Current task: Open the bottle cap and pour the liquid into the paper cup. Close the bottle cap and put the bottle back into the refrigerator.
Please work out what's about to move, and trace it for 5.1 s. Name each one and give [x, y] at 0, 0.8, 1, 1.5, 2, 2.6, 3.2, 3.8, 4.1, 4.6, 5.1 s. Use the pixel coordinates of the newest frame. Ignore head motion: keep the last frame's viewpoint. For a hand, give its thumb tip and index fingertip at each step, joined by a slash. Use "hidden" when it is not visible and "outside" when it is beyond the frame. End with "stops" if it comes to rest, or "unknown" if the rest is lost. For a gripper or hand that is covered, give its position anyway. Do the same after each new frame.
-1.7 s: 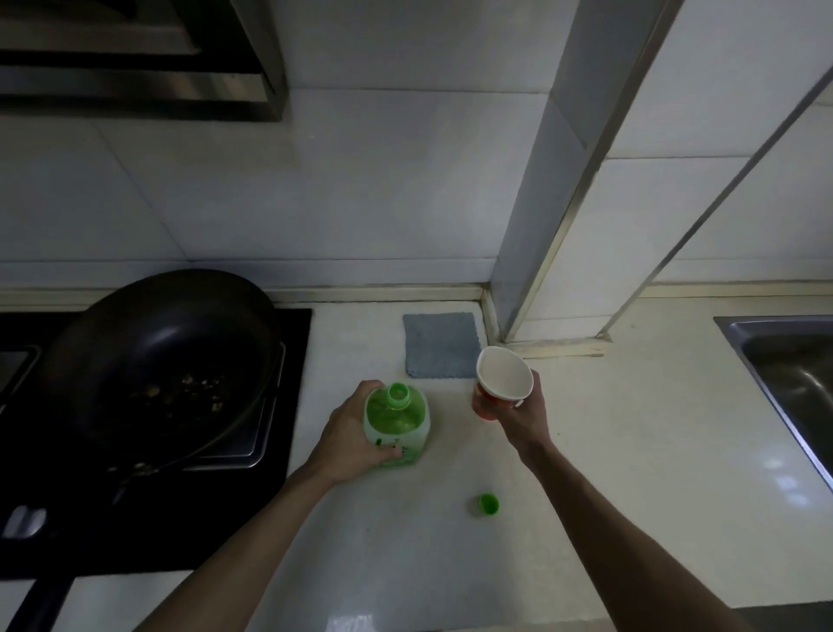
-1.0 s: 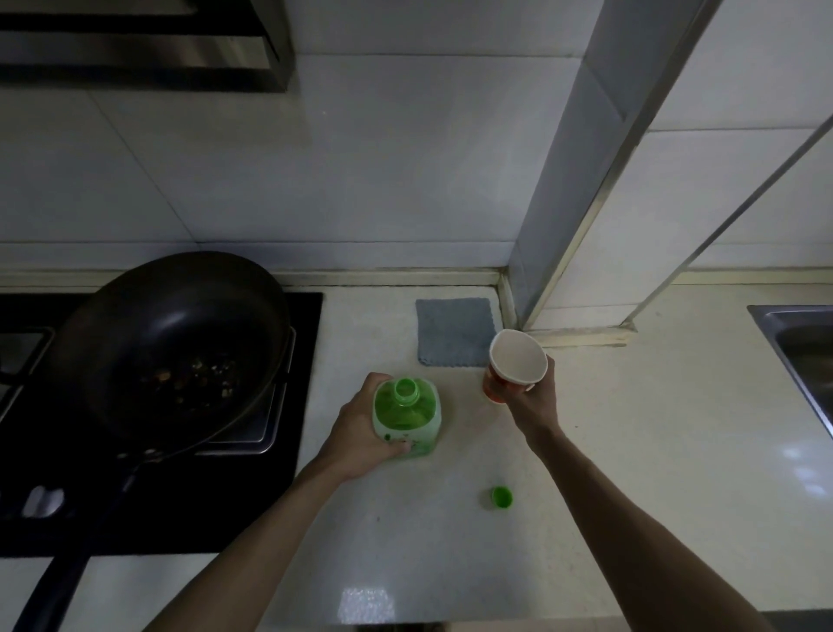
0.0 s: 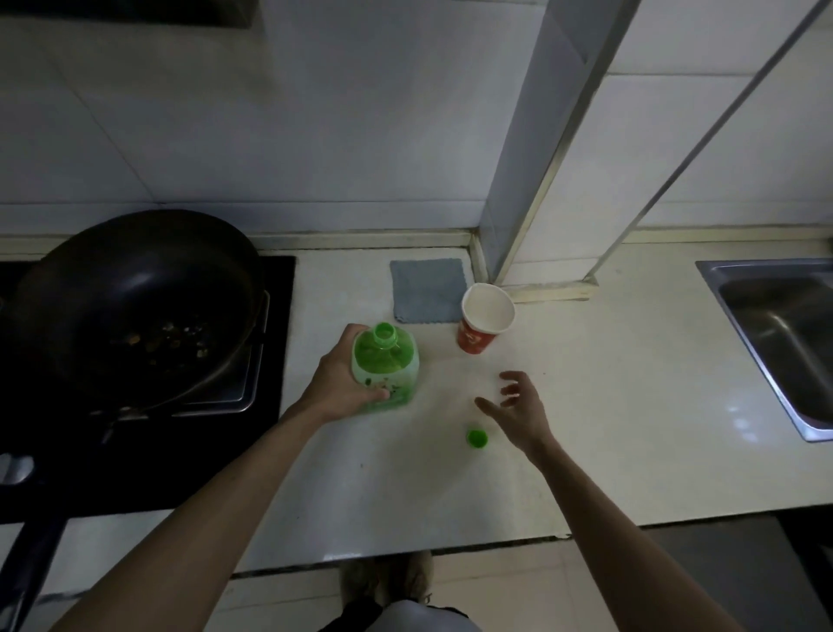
green bottle cap: [478, 439] [454, 373] [423, 322] [382, 331] stops
right hand: [476, 400]/[499, 378] [445, 380]/[448, 362] [416, 326]/[429, 317] [379, 339]/[381, 318] [375, 335]/[367, 315] [394, 346]/[369, 332] [362, 323]/[410, 333] [365, 334]/[379, 309] [353, 325]/[381, 307] [362, 326]/[400, 325] [373, 343]/[374, 310]

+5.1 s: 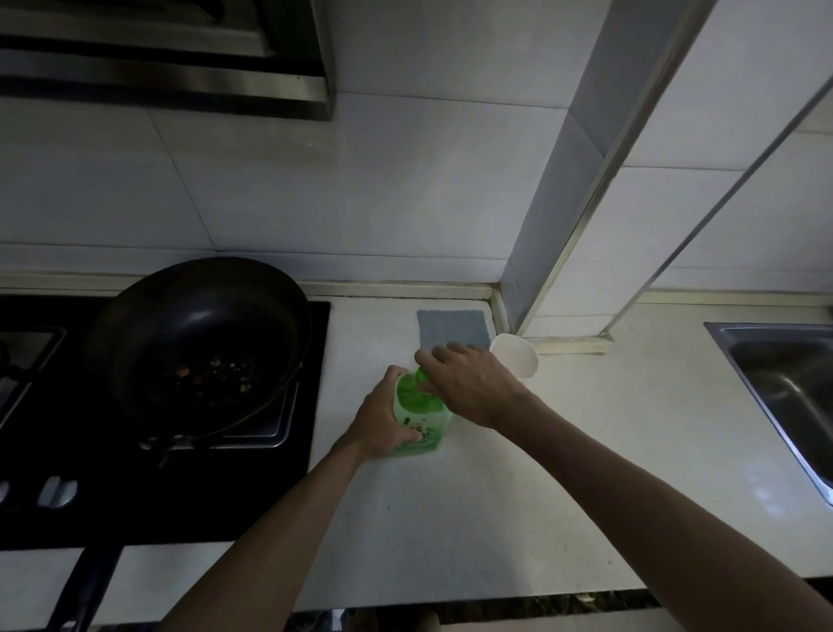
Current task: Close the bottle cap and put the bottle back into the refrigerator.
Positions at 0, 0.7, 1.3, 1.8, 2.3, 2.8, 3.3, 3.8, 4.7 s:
green tea bottle: [420, 414] [427, 412] [423, 411] [425, 308] [419, 216] [374, 181] [54, 286] hidden hidden
green bottle cap: [424, 375] [430, 379] [428, 377] [447, 238] [462, 101] outside outside hidden hidden
left hand: [425, 438]/[413, 385] [430, 435]/[419, 385] [433, 436]/[418, 380] [389, 322]/[392, 318] [345, 219]/[385, 268] [296, 207]/[343, 257] outside/[103, 369] unknown
right hand: [416, 383]/[416, 354] [421, 424]/[429, 370] [412, 429]/[421, 375] [417, 314]/[437, 258] [414, 209]/[443, 132] [356, 157]/[385, 35] outside unknown

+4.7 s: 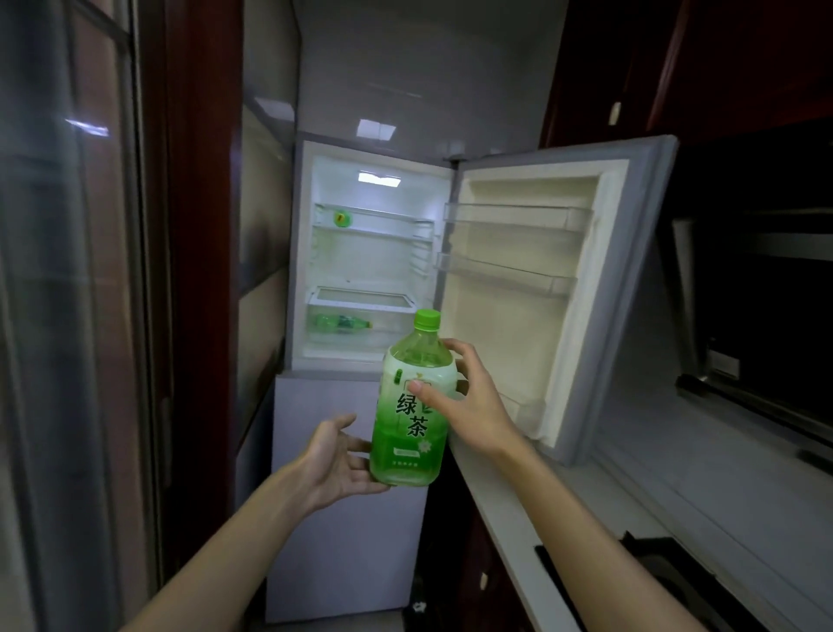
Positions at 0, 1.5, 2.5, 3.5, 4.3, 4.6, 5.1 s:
green tea bottle: [414, 405] [370, 305] [355, 274] [348, 271] stops
green bottle cap: [427, 319] [375, 262] [362, 244] [351, 244] stops
left hand: [361, 421]/[377, 453] [343, 315]/[355, 334] [330, 278]/[338, 290] [330, 272]/[335, 281] [347, 275]/[343, 275] [344, 288]/[337, 284] [344, 296]/[336, 291]
right hand: [409, 383]/[433, 341] [370, 290]/[379, 272] [355, 263]/[365, 253] [347, 261]/[354, 252] [361, 273]/[366, 268] [362, 285]/[366, 278] [369, 297]/[373, 290]

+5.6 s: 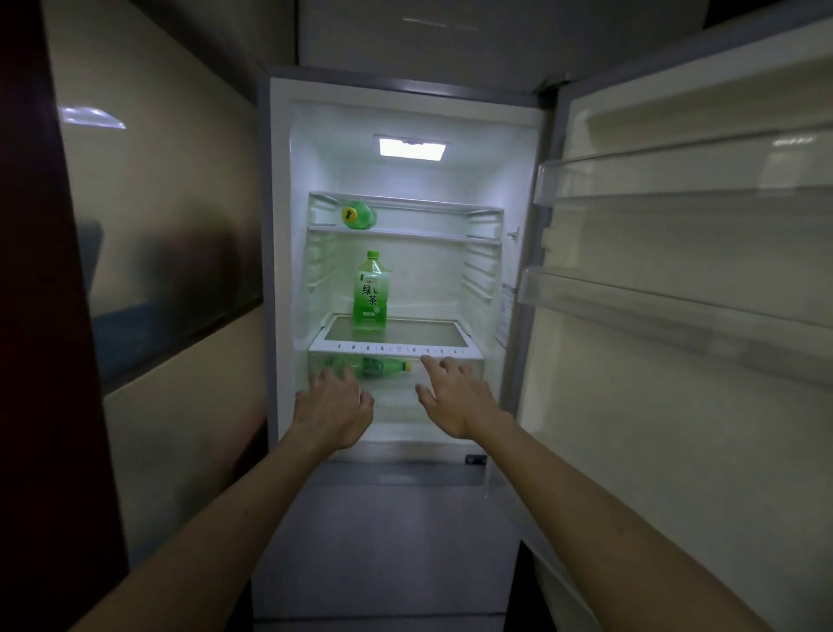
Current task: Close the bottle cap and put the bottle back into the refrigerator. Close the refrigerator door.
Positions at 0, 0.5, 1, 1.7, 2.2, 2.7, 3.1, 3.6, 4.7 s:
white upper refrigerator door: [683, 319] [683, 319] [683, 319] [683, 319] [683, 319] [683, 319] outside outside outside
left hand: [364, 387]/[347, 378] [361, 451]/[337, 442] [312, 529]/[285, 505] [474, 614]/[431, 561] outside outside outside outside outside
right hand: [419, 383]/[427, 356] [449, 438]/[452, 399] [443, 506]/[451, 446] [645, 601]/[627, 507] outside outside outside outside outside

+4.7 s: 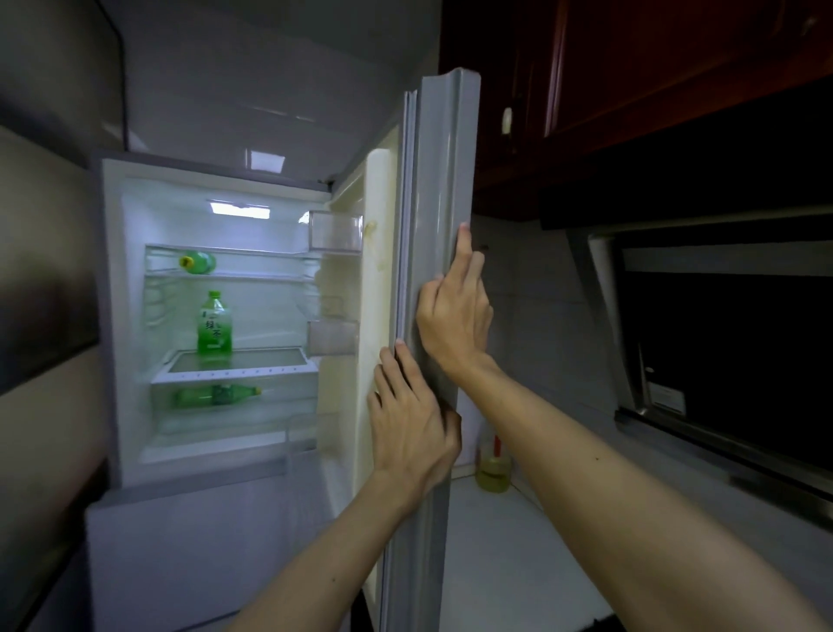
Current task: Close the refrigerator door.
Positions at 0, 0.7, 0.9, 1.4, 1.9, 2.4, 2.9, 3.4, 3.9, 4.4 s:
white upper refrigerator door: [391, 345] [267, 343] [244, 336] [220, 325] [232, 314] [228, 306] [228, 301] [234, 300] [230, 298] [232, 309]
left hand: [446, 411]/[394, 351] [264, 402]/[189, 336] [209, 401]/[137, 333] [147, 350]/[70, 306] [112, 324]/[56, 295] [84, 306]/[61, 290] [78, 302]/[59, 291] [81, 305]/[79, 301] [83, 293]/[78, 292] [99, 325]/[73, 312]
right hand: [437, 276]/[465, 226] [217, 278]/[266, 219] [158, 290]/[204, 224] [70, 286]/[108, 226] [34, 287]/[65, 227] [37, 284]/[61, 230] [47, 283]/[68, 234] [63, 276]/[78, 236] [68, 276]/[78, 237] [110, 297]/[115, 265]

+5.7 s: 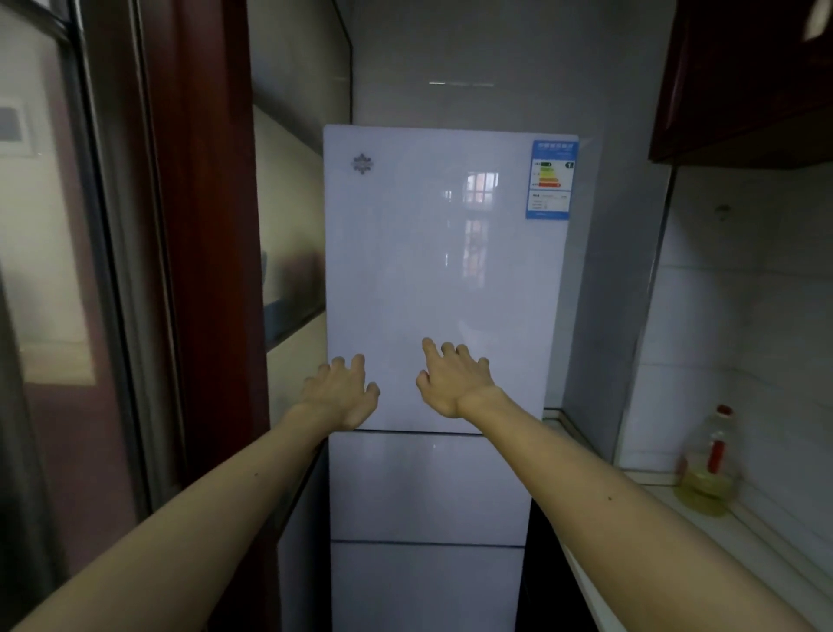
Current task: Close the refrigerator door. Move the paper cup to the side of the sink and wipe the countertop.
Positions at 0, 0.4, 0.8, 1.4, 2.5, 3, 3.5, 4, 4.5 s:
left hand: [373, 380]/[359, 362] [353, 428]/[342, 401] [384, 491]/[372, 463] [728, 630]/[666, 569] unknown
right hand: [425, 370]/[428, 340] [416, 419]/[427, 384] [457, 507]/[474, 461] outside unknown

